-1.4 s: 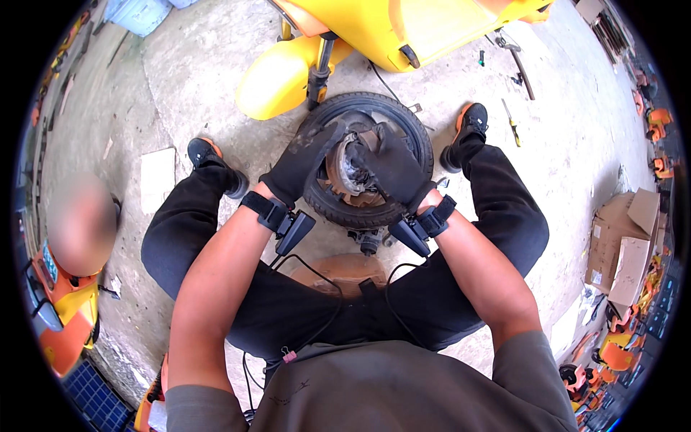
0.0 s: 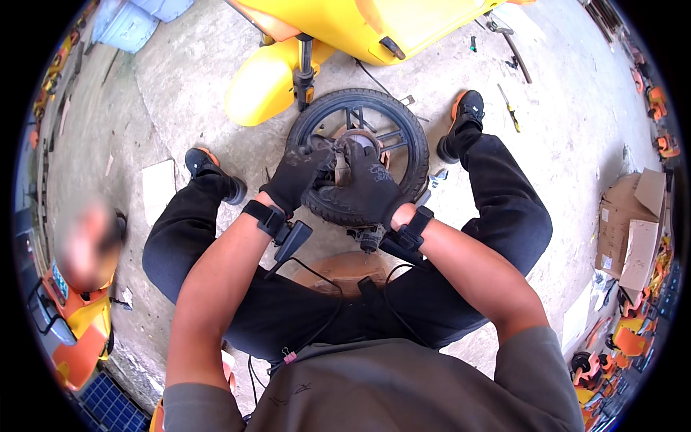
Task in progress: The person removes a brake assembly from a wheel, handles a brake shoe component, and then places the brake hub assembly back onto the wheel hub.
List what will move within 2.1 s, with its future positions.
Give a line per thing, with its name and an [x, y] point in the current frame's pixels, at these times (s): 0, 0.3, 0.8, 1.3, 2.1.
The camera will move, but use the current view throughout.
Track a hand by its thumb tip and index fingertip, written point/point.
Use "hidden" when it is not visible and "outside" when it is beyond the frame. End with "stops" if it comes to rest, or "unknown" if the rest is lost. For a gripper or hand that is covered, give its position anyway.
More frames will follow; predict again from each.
round silver brake backing plate: [333, 164] [314, 151] [353, 141] [400, 136] hidden
rusty curved brake shoe set: [345, 164] [400, 132] [437, 117] [432, 116] [356, 141]
left hand: [329, 156]/[333, 157] [301, 144]/[303, 149] [336, 157]/[335, 144] [387, 155]/[386, 155] [368, 187]/[355, 130]
right hand: [332, 189]/[341, 148] [396, 128]/[404, 112] [432, 108]/[444, 96] [419, 119]/[437, 100] [341, 144]/[355, 96]

